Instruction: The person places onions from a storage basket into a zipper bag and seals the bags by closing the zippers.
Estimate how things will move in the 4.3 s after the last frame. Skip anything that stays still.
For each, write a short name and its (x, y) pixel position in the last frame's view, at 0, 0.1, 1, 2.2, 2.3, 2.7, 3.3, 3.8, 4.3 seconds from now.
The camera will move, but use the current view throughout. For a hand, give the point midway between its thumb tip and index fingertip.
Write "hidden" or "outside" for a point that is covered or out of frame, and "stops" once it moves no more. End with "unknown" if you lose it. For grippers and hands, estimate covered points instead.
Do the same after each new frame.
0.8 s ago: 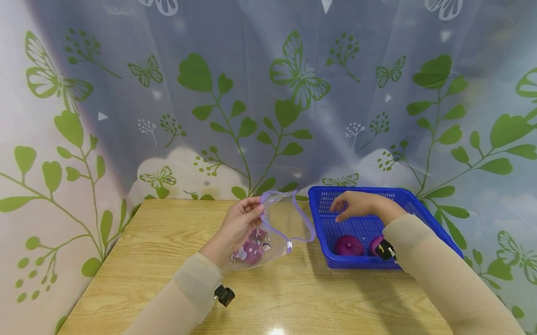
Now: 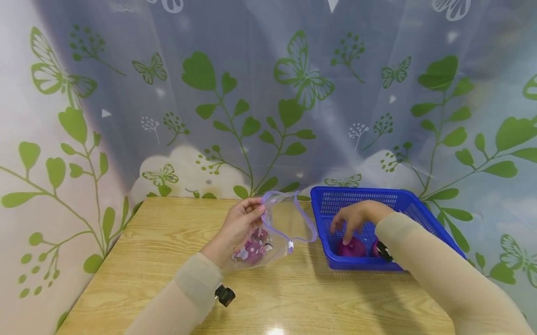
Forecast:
purple onion: (352, 248) (352, 248) (350, 248) (353, 241) (354, 239) (356, 227) (353, 213) (351, 207) (346, 206)
right hand: (335, 236) (336, 238) (342, 240) (344, 236) (345, 234) (347, 224) (345, 213) (343, 207) (338, 206)

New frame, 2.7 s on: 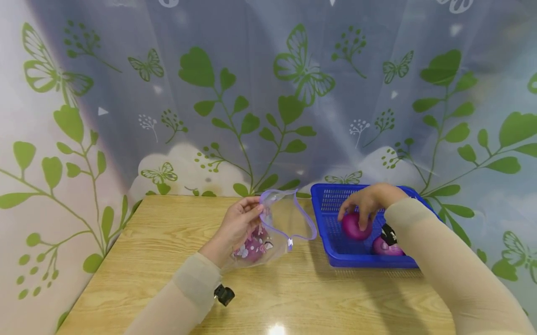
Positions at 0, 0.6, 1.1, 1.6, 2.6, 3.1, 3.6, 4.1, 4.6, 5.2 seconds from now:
purple onion: (357, 225) (354, 211) (351, 205) (347, 205) (319, 206) (304, 212) (296, 215) (268, 243) stops
right hand: (348, 222) (345, 211) (344, 205) (338, 204) (315, 205) (301, 210) (294, 210) (299, 204) (305, 204) (313, 205)

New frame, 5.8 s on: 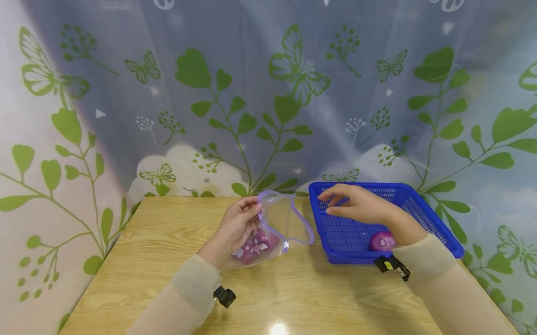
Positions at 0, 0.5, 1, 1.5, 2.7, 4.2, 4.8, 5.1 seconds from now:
right hand: (320, 203) (337, 201) (348, 201) (360, 205) (364, 216) (367, 231) (372, 238) (374, 239)

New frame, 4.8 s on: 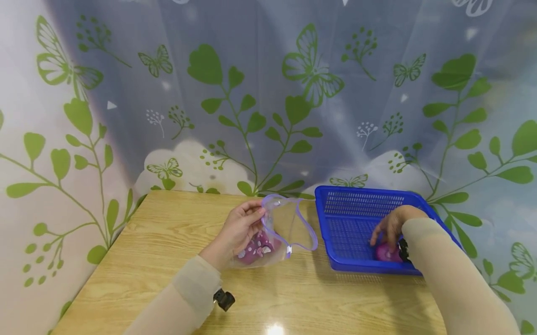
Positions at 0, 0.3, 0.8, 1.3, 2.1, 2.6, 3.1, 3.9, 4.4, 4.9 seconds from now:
purple onion: (388, 252) (388, 252) (388, 252) (388, 245) (389, 226) (381, 220) (368, 209) (349, 202) (338, 202) (323, 204)
right hand: (378, 246) (379, 247) (378, 247) (377, 237) (377, 219) (371, 212) (363, 204) (348, 199) (337, 199) (324, 201)

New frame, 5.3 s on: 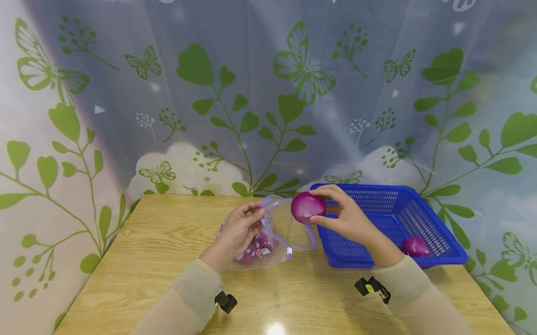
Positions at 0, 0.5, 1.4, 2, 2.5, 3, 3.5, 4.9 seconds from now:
purple onion: (308, 207) (299, 211) (290, 211) (278, 239) stops
right hand: (308, 204) (298, 207) (291, 203) (309, 192) (316, 194) (326, 196) (336, 195) (383, 211)

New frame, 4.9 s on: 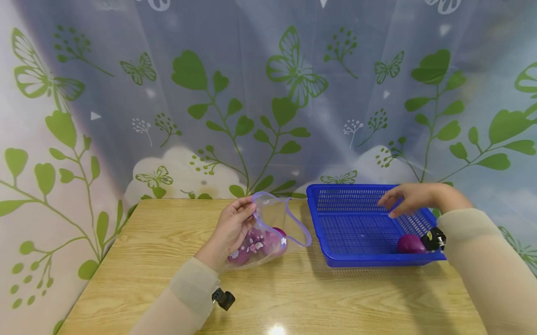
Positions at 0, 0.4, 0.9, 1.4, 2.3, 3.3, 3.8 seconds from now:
purple onion: (411, 245) (411, 245) (411, 245) (411, 245) (399, 245) (390, 243) (388, 243)
right hand: (378, 210) (385, 217) (392, 226) (393, 232) (387, 234) (380, 234) (380, 238)

